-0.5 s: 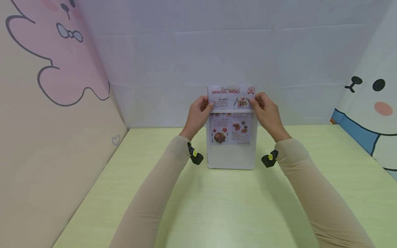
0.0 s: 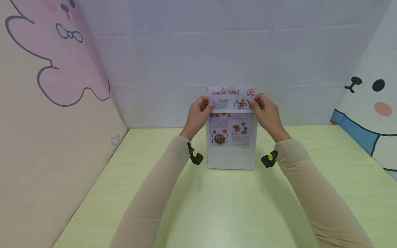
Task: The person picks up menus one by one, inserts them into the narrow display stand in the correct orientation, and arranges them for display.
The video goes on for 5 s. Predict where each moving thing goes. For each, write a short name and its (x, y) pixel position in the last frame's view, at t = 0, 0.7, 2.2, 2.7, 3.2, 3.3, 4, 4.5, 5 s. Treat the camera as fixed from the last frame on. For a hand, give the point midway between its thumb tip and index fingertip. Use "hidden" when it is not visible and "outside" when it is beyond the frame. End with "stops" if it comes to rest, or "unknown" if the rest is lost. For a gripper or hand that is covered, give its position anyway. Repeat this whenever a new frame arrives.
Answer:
printed special menu sheet: (231, 118) (230, 119) (229, 124) (229, 125) stops

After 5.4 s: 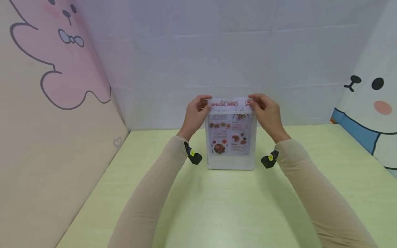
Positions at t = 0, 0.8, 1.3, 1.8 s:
printed special menu sheet: (230, 128) (231, 134) (231, 137) (230, 139)
left hand: (211, 101) (212, 106) (212, 110) (212, 111)
right hand: (249, 99) (250, 104) (250, 108) (250, 111)

